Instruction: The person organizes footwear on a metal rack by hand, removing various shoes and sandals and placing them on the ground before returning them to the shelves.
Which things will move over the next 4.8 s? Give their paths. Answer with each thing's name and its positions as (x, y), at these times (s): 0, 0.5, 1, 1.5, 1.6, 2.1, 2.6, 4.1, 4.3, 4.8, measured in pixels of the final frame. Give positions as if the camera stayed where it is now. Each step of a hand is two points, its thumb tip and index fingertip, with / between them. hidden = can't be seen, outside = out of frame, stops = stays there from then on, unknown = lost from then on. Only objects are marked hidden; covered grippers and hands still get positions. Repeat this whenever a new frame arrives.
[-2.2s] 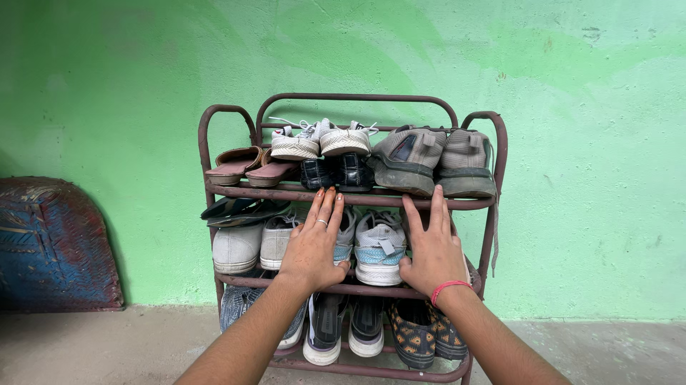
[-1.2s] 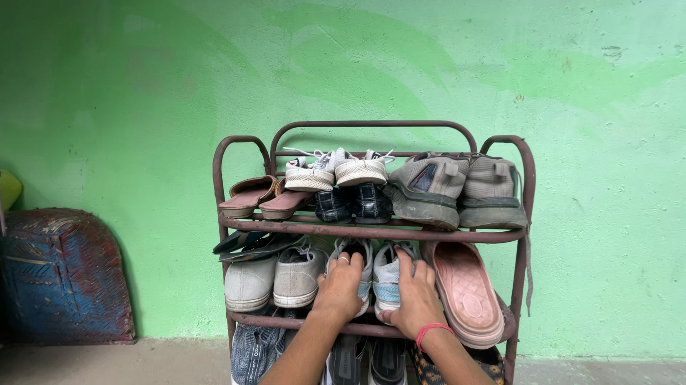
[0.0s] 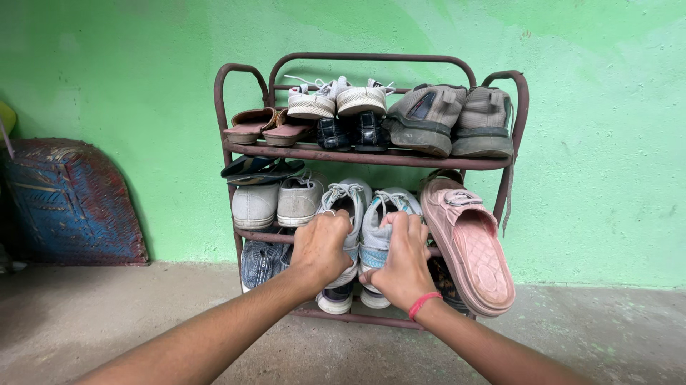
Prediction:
white and teal sneaker: (341, 230) (317, 269) outside outside outside outside outside hidden hidden hidden
white and teal sneaker: (386, 235) (379, 277) outside outside outside outside outside hidden hidden hidden
left hand: (340, 254)/(342, 234) (324, 334)/(318, 310) outside outside outside outside outside (289, 249)/(291, 186) (284, 239)/(284, 189) (264, 218)/(258, 166)
right hand: (362, 279)/(384, 223) (348, 341)/(373, 307) outside outside outside outside outside (277, 231)/(289, 173) (282, 228)/(287, 183) (279, 232)/(295, 185)

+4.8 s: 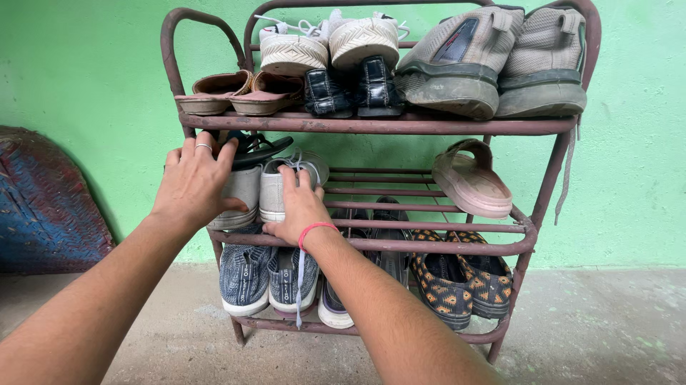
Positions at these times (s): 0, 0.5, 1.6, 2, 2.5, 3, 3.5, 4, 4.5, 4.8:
pair of black flip-flops: (247, 150) (234, 153) (228, 155) (225, 152) (214, 158) (210, 163) (211, 180) (137, 240) outside outside
left hand: (243, 212)/(230, 143) (232, 186)/(183, 93) (204, 174)/(157, 120) (202, 176)/(212, 160) (182, 181)/(192, 161) (187, 198)/(184, 167) (157, 226)/(172, 179) (39, 333)/(59, 266) outside outside
right hand: (265, 230)/(282, 167) (258, 229)/(281, 159) (212, 200)/(205, 138) (233, 174)/(225, 160) (224, 189)/(211, 155) (203, 180)/(191, 171) (206, 216)/(185, 172) (141, 303)/(90, 248) outside outside

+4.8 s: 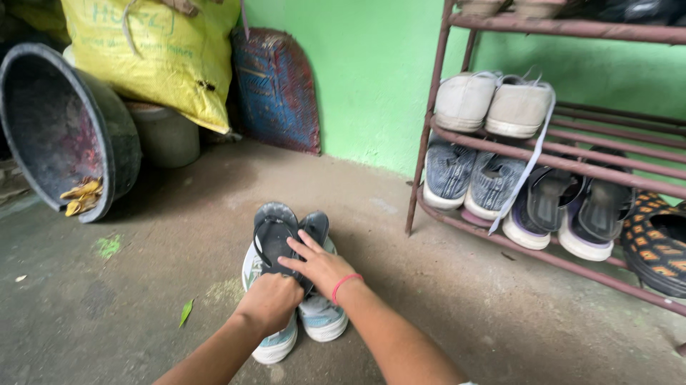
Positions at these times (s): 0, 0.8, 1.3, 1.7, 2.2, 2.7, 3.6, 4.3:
pair of black flip-flops: (287, 244) (293, 264) hidden hidden hidden (299, 249) stops
light grey canvas sneaker: (464, 102) (464, 102) (464, 102) (486, 90) (488, 97) (519, 103) (332, 164) (324, 231)
light grey canvas sneaker: (519, 108) (519, 108) (519, 108) (519, 108) (524, 105) (543, 113) (392, 172) (369, 238)
left hand: (279, 307)/(284, 306) (340, 260)/(291, 250) (503, 147)/(510, 83) (514, 149)/(491, 105) (465, 123)/(473, 85) (483, 146)/(490, 91) (334, 228)/(333, 182) (346, 238)/(345, 224)
right hand: (314, 271)/(280, 261) (361, 237)/(328, 205) (524, 184)/(530, 133) (516, 163)/(527, 125) (492, 142)/(511, 85) (510, 154)/(537, 101) (362, 242)/(368, 182) (351, 280)/(358, 229)

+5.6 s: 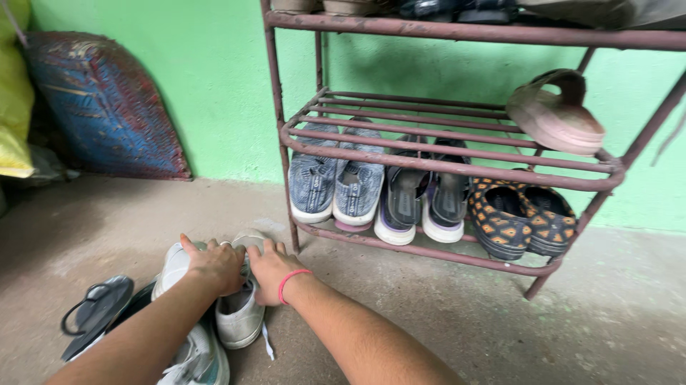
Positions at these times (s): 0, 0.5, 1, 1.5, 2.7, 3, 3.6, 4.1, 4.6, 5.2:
light grey canvas sneaker: (180, 273) (205, 272) stops
pink slide sandal: (554, 113) (554, 113) (554, 113) (547, 106) (519, 100) (506, 112) (466, 138) (343, 174) (57, 290) outside
left hand: (239, 282)/(238, 254) (346, 175)/(330, 138) (482, 181)/(464, 127) (508, 154)/(467, 102) (508, 89)/(509, 119) (492, 99)/(499, 124) (453, 138)/(458, 138) (335, 194)/(334, 201) (107, 295)/(120, 290) outside
right hand: (261, 300)/(254, 252) (353, 164)/(350, 136) (482, 150)/(520, 104) (536, 146)/(560, 110) (505, 125)/(534, 120) (493, 125)/(510, 132) (465, 121)/(505, 116) (341, 168)/(392, 121) (107, 259)/(136, 202) outside/(13, 349)

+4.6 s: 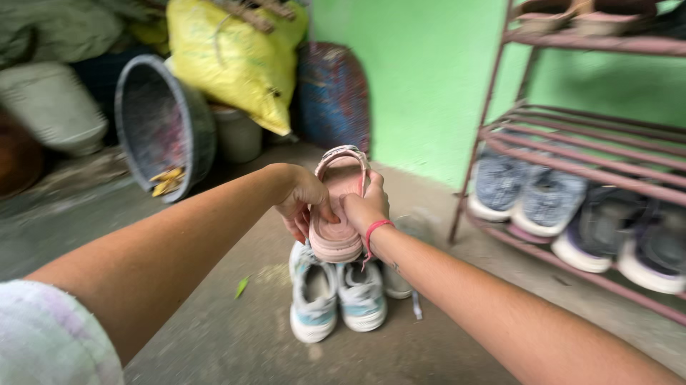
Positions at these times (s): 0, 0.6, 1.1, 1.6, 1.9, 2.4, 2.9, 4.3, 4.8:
pink slide sandal: hidden hidden hidden hidden hidden hidden hidden outside (413, 284)
pink slide sandal: (339, 205) (228, 280) (240, 309) (247, 328) stops
left hand: (337, 224)/(335, 226) (246, 298)/(236, 278) (254, 300)/(245, 282) (280, 272)/(269, 247) (355, 261)/(344, 225) (613, 376)/(611, 318) outside outside (446, 281)/(421, 240)
right hand: (348, 200)/(368, 169) (245, 267)/(257, 243) (257, 300)/(269, 272) (284, 246)/(282, 233) (347, 235)/(344, 223) (625, 365)/(601, 326) outside outside (434, 241)/(428, 241)

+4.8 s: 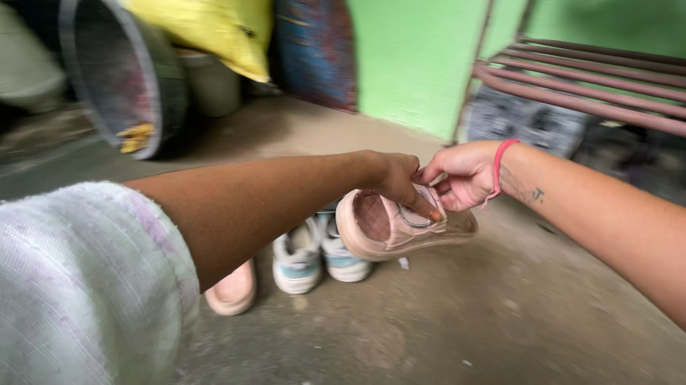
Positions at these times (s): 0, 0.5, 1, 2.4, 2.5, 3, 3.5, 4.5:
pink slide sandal: (402, 222) (286, 212) (273, 234) (260, 195) stops
left hand: (436, 219)/(412, 182) (252, 179)/(240, 178) (274, 220)/(270, 202) (513, 177)/(513, 127) (509, 174)/(512, 138) (495, 181)/(506, 147) (487, 184)/(499, 154) (482, 155)/(484, 149)
right hand: (426, 183)/(419, 184) (277, 149)/(275, 163) (274, 191)/(271, 196) (512, 176)/(523, 138) (518, 186)/(524, 143) (516, 189)/(518, 149) (506, 190)/(514, 149) (501, 185)/(516, 127)

